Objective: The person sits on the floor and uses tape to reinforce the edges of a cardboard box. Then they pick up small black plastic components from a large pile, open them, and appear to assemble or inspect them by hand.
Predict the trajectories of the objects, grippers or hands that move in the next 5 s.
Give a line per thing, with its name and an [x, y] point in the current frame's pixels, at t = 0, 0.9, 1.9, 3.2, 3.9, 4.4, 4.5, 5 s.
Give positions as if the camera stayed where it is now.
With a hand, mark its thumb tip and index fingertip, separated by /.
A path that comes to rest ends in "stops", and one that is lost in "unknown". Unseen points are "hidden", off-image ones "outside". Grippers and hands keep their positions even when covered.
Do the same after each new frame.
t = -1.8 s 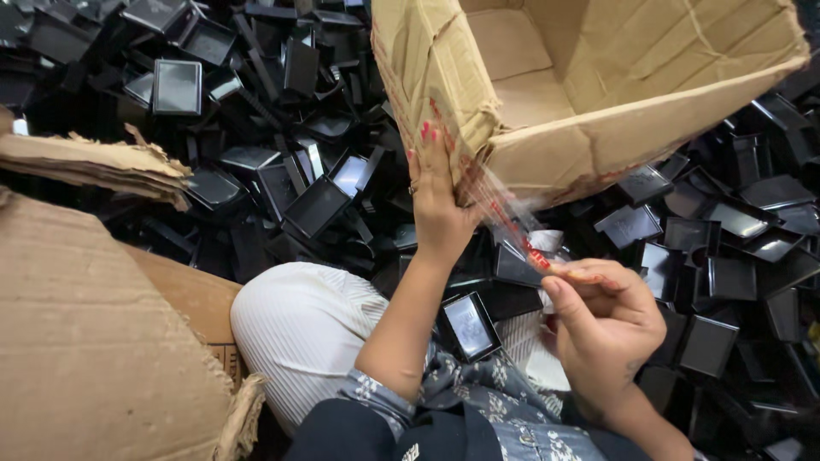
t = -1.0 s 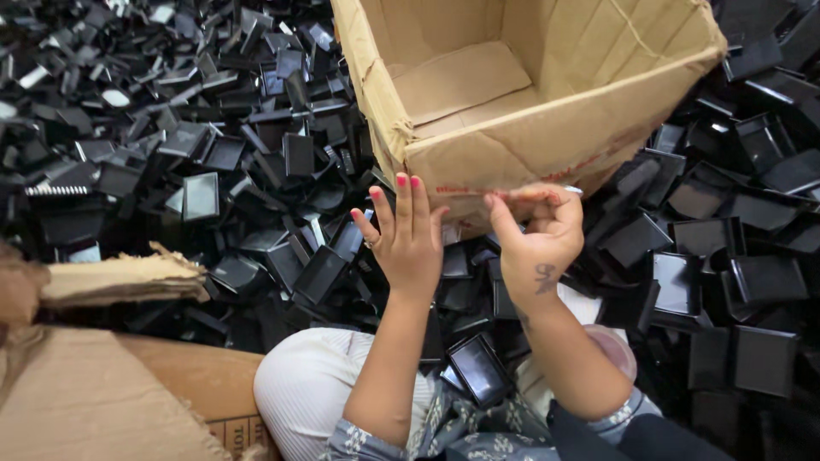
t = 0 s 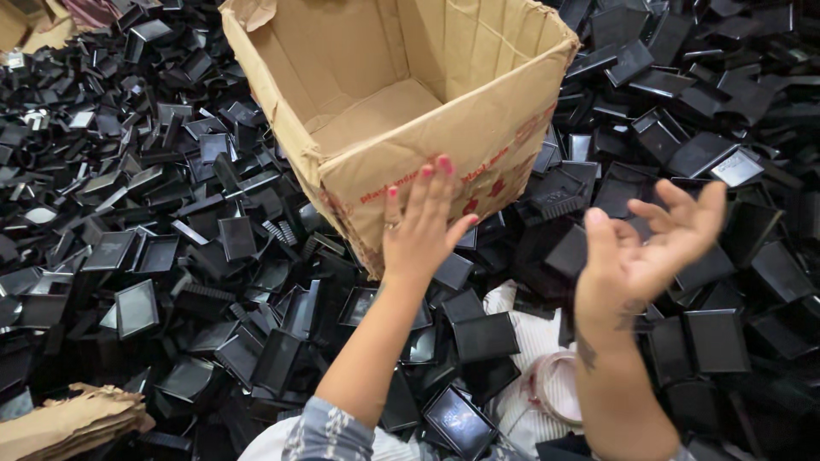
open brown cardboard box: [400, 115] [413, 137] [334, 201] [282, 246] stops
roll of red-printed clear tape: [561, 387] [565, 386] [563, 341] [515, 434] outside [523, 436] [519, 428] [500, 417]
left hand: [475, 217]/[449, 164] [431, 177]/[380, 157] [228, 247]/[198, 269] [495, 453]/[483, 430] outside [497, 436]/[491, 418] [496, 430]/[489, 418] [496, 434]/[483, 393]
right hand: [589, 222]/[706, 199] [574, 442]/[558, 393] [587, 382]/[604, 316] outside/[527, 372] [561, 437]/[532, 370] [548, 380]/[548, 342] [545, 375]/[549, 341] [552, 371]/[571, 354]

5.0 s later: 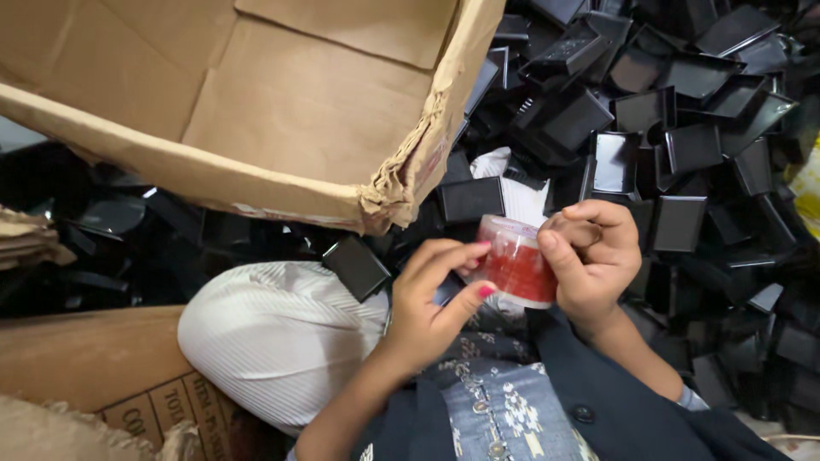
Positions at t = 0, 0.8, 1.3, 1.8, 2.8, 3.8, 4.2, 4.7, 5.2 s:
open brown cardboard box: [269, 77] [269, 77] [269, 77] [269, 77] [269, 77] [269, 77] [269, 77] [269, 77] outside
roll of red-printed clear tape: [516, 262] [475, 273] [480, 283] [465, 298] [502, 322] [562, 204] [581, 155] [569, 143] [553, 166]
left hand: [490, 284]/[483, 246] [433, 267]/[428, 264] [464, 344]/[475, 338] [462, 361]/[474, 358] [447, 342]/[425, 298] [278, 294]/[273, 282] [273, 223]/[260, 215] [200, 241]/[126, 240] [388, 173]/[335, 225]
right hand: [548, 233]/[573, 216] [476, 336]/[450, 214] [480, 342]/[491, 257] [488, 354]/[450, 266] [510, 356]/[443, 283] [538, 261]/[525, 165] [549, 171]/[559, 150] [535, 147]/[544, 131] [504, 226]/[510, 165]

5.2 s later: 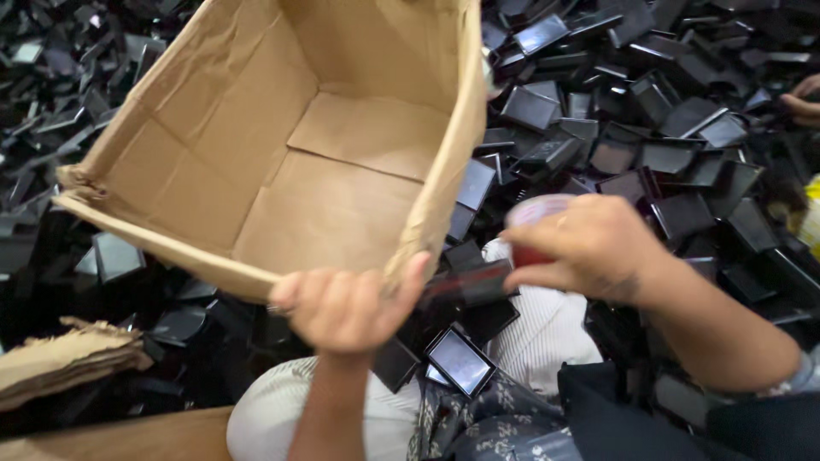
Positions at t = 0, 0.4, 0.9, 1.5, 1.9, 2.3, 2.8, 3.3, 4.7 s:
open brown cardboard box: [301, 147] [301, 174] [309, 174] [323, 144] [267, 154] [251, 133] [385, 119] [393, 117] [340, 123]
roll of red-printed clear tape: [543, 236] [460, 266] [649, 108] [567, 50] [485, 44] [483, 14] [561, 156] [553, 180] [583, 18]
left hand: [411, 255]/[372, 301] [227, 385]/[206, 335] [321, 392]/[253, 355] [400, 266]/[359, 271] [155, 300]/[117, 282] [149, 244]/[74, 225] [287, 195]/[240, 158] [510, 268]/[452, 202] [435, 253]/[377, 289]
right hand: [513, 290]/[509, 239] [473, 328]/[402, 279] [611, 170]/[604, 63] [547, 99]/[544, 34] [474, 115]/outside [471, 98]/[464, 24] [508, 227]/[534, 182] [510, 238]/[519, 203] [551, 109]/[551, 62]

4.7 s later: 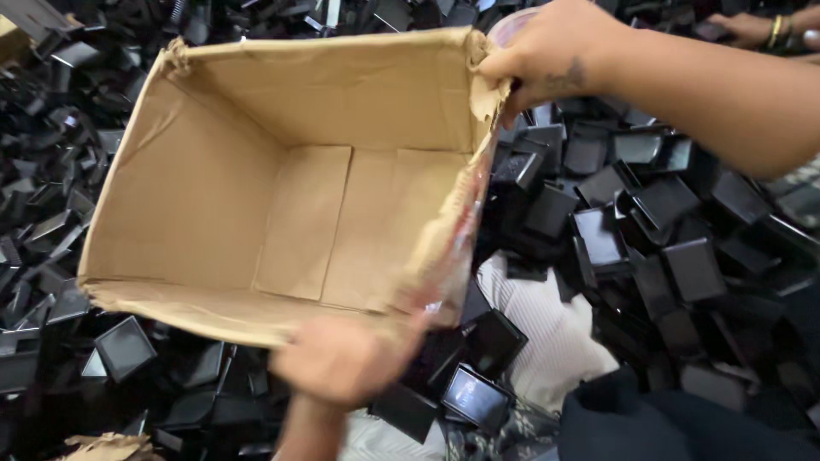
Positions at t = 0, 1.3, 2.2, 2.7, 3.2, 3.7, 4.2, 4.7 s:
open brown cardboard box: [301, 192] [302, 269] [295, 281] [271, 263] [261, 273] [247, 270] [289, 185] [365, 213]
roll of red-printed clear tape: [519, 38] [504, 253] [501, 257] [498, 277] [549, 211] [397, 187] [594, 157] [521, 220]
left hand: [417, 308]/[364, 359] [416, 353]/[365, 359] [298, 380]/[254, 418] [473, 318]/[441, 335] [474, 338]/[437, 393] [439, 353]/[422, 402] [429, 367]/[331, 385] [474, 332]/[415, 309]
right hand: [509, 130]/[499, 84] [462, 326]/[475, 291] [460, 327]/[471, 290] [476, 325]/[444, 293] [531, 287]/[484, 232] [421, 252]/[397, 244] [540, 244]/[548, 209] [474, 278]/[476, 256]

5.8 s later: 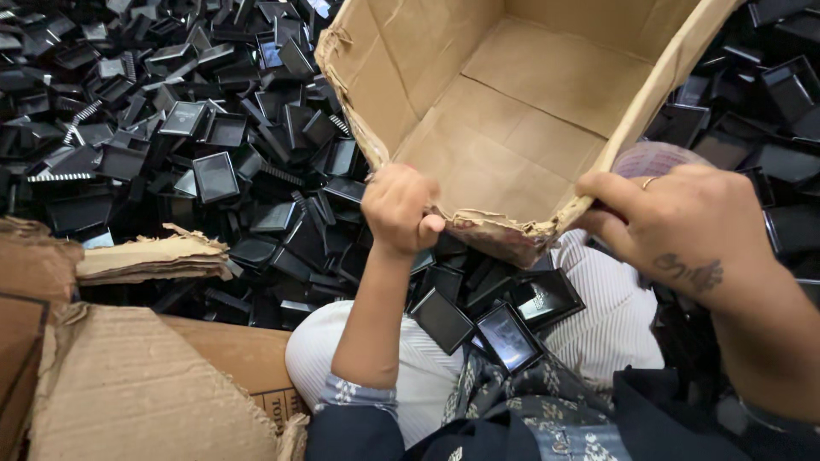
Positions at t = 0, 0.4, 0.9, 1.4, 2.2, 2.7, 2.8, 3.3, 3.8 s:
open brown cardboard box: [512, 102] [503, 85] [535, 72] [547, 62] outside [443, 118] [441, 112] [440, 102] [441, 132]
roll of red-printed clear tape: [659, 177] [636, 171] [760, 119] outside outside [689, 159] [694, 166] [664, 223] [712, 158]
left hand: [445, 216]/[432, 191] [607, 206]/[562, 179] [586, 223]/[519, 242] [608, 281]/[540, 308] [306, 70]/[231, 84] [468, 142]/[427, 155] [567, 141]/[530, 169] [601, 232]/[543, 237] [608, 282]/[539, 281]
right hand: [582, 215]/[594, 186] [581, 217]/[563, 174] [709, 207]/[634, 131] outside [805, 70]/outside [597, 229]/[639, 210] [604, 222]/[643, 211] [654, 305]/[589, 204] [661, 218]/[627, 174]

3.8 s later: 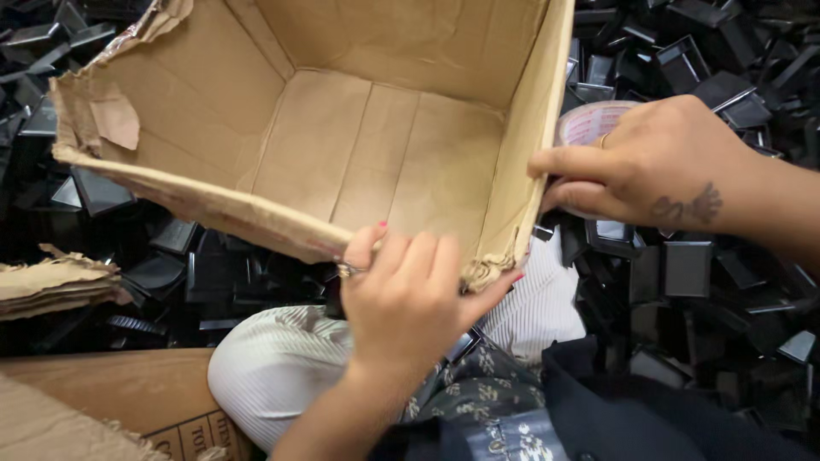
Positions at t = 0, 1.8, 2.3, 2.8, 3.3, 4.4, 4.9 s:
open brown cardboard box: [333, 128] [473, 217] [478, 240] [464, 216] [430, 156] [396, 142] [405, 144]
roll of red-printed clear tape: [600, 143] hidden hidden hidden [674, 210] [664, 187] [664, 187]
right hand: [560, 204]/[528, 162] [700, 225]/[681, 190] [714, 247]/[704, 223] [624, 219]/[623, 208] [612, 218]/[618, 210] [536, 269]/[522, 240] [552, 278]/[559, 256]

